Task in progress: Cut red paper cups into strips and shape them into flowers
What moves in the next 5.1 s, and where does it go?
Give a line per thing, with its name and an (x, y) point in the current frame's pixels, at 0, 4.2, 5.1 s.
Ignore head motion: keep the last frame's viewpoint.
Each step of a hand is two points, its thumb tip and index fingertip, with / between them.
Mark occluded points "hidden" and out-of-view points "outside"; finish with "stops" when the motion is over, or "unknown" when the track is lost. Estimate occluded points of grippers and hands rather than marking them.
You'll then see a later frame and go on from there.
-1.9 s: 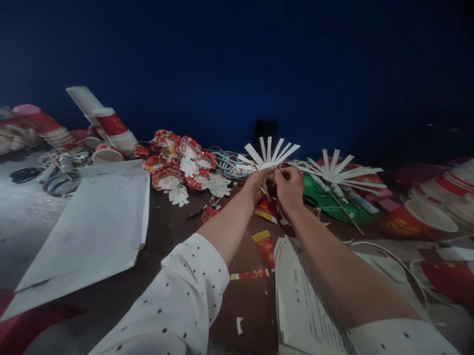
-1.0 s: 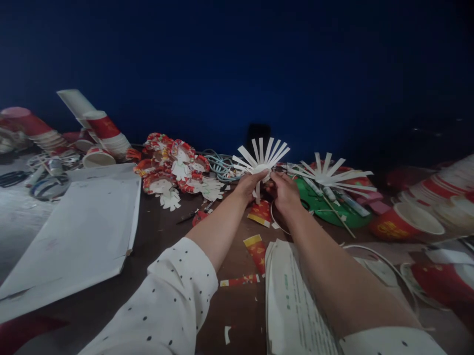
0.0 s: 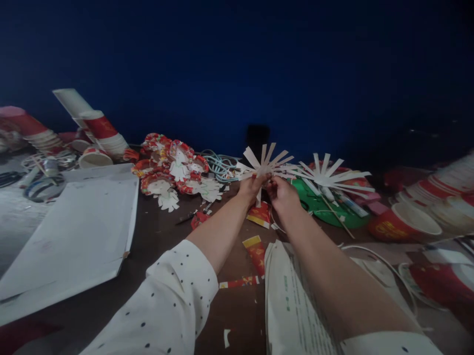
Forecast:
paper cup cut into a flower of strips: (263, 172) (262, 169) (253, 162)
black-handled scissors: hidden (291, 204) (265, 178)
left hand: (270, 173)/(267, 172) (264, 174)/(263, 171) (257, 163)/(255, 165)
right hand: (269, 177)/(277, 178) (294, 209)/(298, 206) (260, 177)/(264, 174)

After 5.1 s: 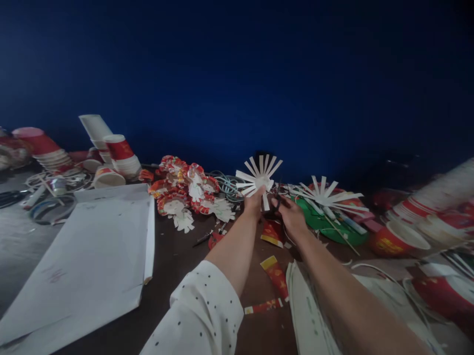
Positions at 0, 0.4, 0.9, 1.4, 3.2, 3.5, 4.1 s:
right hand: (273, 197)/(273, 194) (271, 202)/(270, 201) (271, 205)/(273, 197) (269, 208)/(268, 198) (271, 207)/(268, 205) unknown

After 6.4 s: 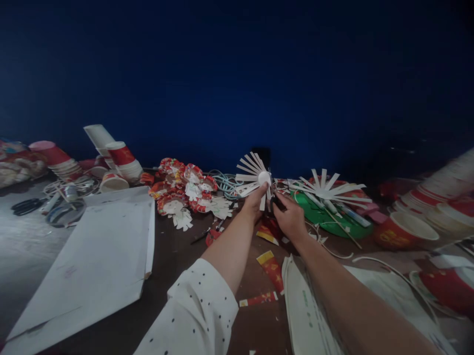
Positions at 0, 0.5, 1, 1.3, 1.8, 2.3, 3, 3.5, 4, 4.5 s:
paper cup cut into a flower of strips: (264, 179) (265, 179) (267, 179) (267, 179) (266, 180) (268, 181) (267, 182) (269, 184) (279, 189) (298, 186)
black-handled scissors: (277, 200) (277, 200) (278, 199) (278, 199) (275, 198) (278, 198) (278, 197) (297, 202) hidden hidden
left hand: (268, 182)/(270, 184) (269, 182)/(271, 185) (270, 181)/(272, 189) (270, 181)/(272, 190) (267, 184)/(272, 191) (269, 185)/(273, 191) (268, 185)/(271, 190) (269, 188)/(271, 188) (277, 193)/(278, 193) (276, 191)/(283, 189)
right hand: (272, 201)/(271, 189) (270, 201)/(270, 189) (270, 197)/(267, 191) (269, 196)/(266, 195) (270, 196)/(267, 195) (273, 193)/(272, 197) (274, 193)/(272, 197) (295, 207)/(298, 202) (280, 191)/(283, 193) (294, 190)/(299, 193)

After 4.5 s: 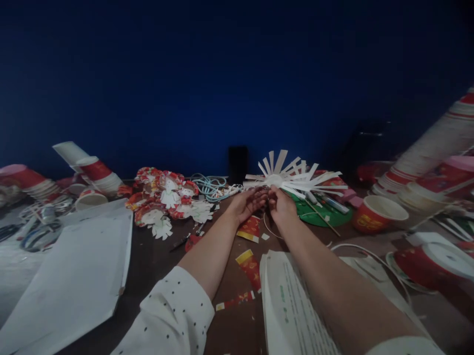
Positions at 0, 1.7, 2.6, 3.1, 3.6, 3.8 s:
paper cup cut into a flower of strips: (275, 181) (263, 192) (260, 193) stops
right hand: (272, 186)/(276, 188) (263, 183)/(264, 186) (262, 187)/(265, 187) stops

